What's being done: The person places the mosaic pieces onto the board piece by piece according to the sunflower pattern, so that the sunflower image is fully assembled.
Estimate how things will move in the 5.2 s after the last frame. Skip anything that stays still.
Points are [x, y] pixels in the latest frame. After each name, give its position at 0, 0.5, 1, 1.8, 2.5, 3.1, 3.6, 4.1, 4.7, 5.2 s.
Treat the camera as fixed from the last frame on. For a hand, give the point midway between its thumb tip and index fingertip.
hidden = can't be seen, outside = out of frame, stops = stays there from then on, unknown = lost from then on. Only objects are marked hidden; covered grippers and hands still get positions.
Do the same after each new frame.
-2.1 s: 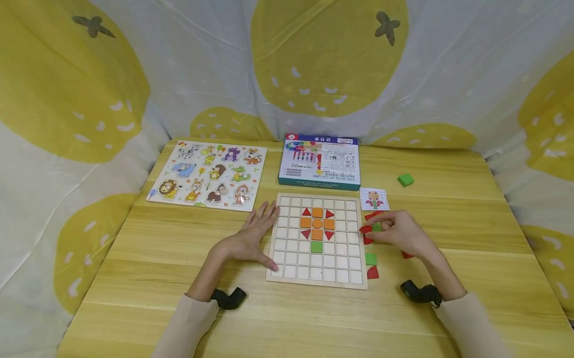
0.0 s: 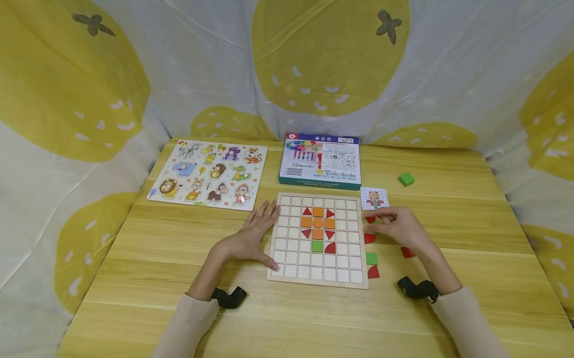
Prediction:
red quarter-circle tile: [370, 220] [369, 223] [370, 223] [372, 227] [373, 227] [352, 243] [344, 248] stops
right hand: [360, 224] [366, 223] [364, 224] [366, 230] [365, 230] [344, 247] [335, 251] stops

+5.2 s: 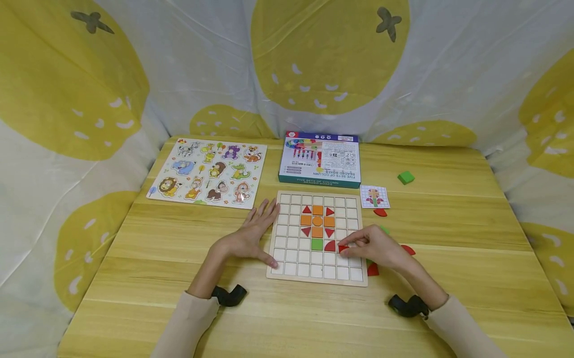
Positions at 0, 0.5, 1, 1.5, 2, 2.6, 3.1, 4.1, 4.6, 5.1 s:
right hand: [335, 252] [338, 246] [338, 249] [336, 247] [334, 248] [337, 248] [337, 248] [366, 222] [379, 215] [381, 217]

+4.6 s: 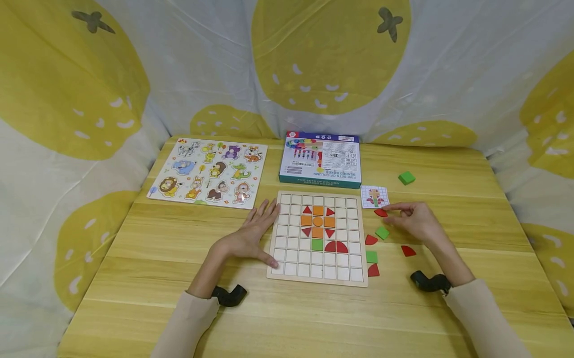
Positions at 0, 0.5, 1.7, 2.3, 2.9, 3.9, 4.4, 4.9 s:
red quarter-circle tile: [381, 213] [381, 212] [374, 223] [373, 223] [378, 224] [383, 226] [382, 225] [361, 237]
right hand: [379, 215] [381, 217] [373, 225] [370, 227] [375, 222] [380, 226] [376, 229] [354, 241]

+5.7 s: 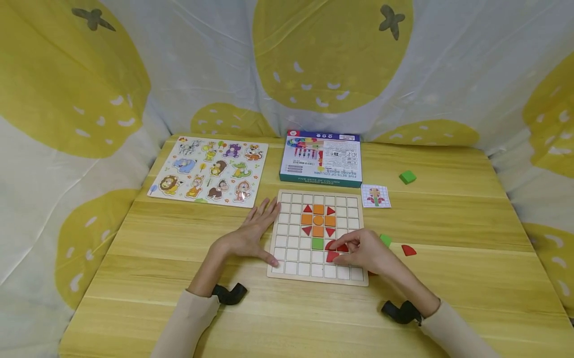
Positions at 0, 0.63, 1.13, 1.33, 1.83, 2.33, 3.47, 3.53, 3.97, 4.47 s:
green square tile: [386, 240] [386, 240] [386, 240] [386, 240] [385, 241] [382, 238] [330, 253] [326, 255] [321, 257] [318, 257]
right hand: [326, 259] [323, 259] [321, 259] [325, 255] [382, 241] [379, 241] [328, 256] [324, 258] [317, 260] [312, 259]

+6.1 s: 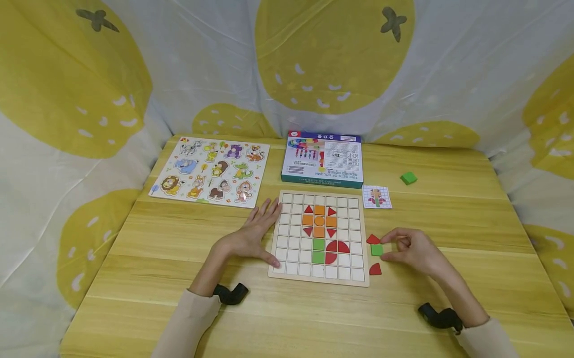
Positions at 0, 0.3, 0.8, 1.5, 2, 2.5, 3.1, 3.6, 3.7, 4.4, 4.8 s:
green square tile: [377, 250] [377, 249] [354, 254] [320, 269] stops
right hand: [376, 251] [374, 252] [351, 258] [316, 274] [313, 275] [317, 267] [368, 241] [366, 244] [367, 244] [371, 235] [369, 238]

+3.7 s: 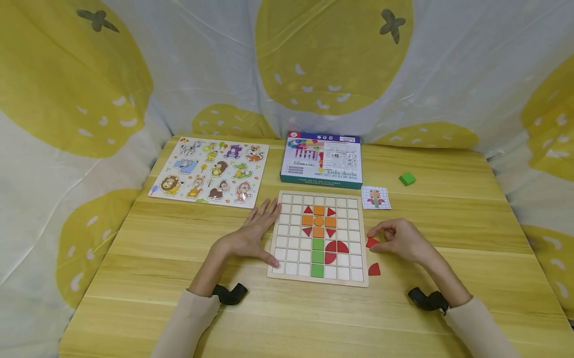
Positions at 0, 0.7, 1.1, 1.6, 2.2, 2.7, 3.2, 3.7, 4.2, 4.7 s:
red quarter-circle tile: [371, 243] [371, 239] [372, 236] [371, 237] [350, 235] [308, 244] stops
right hand: [366, 244] [370, 235] [368, 239] [365, 240] [341, 238] [300, 246] stops

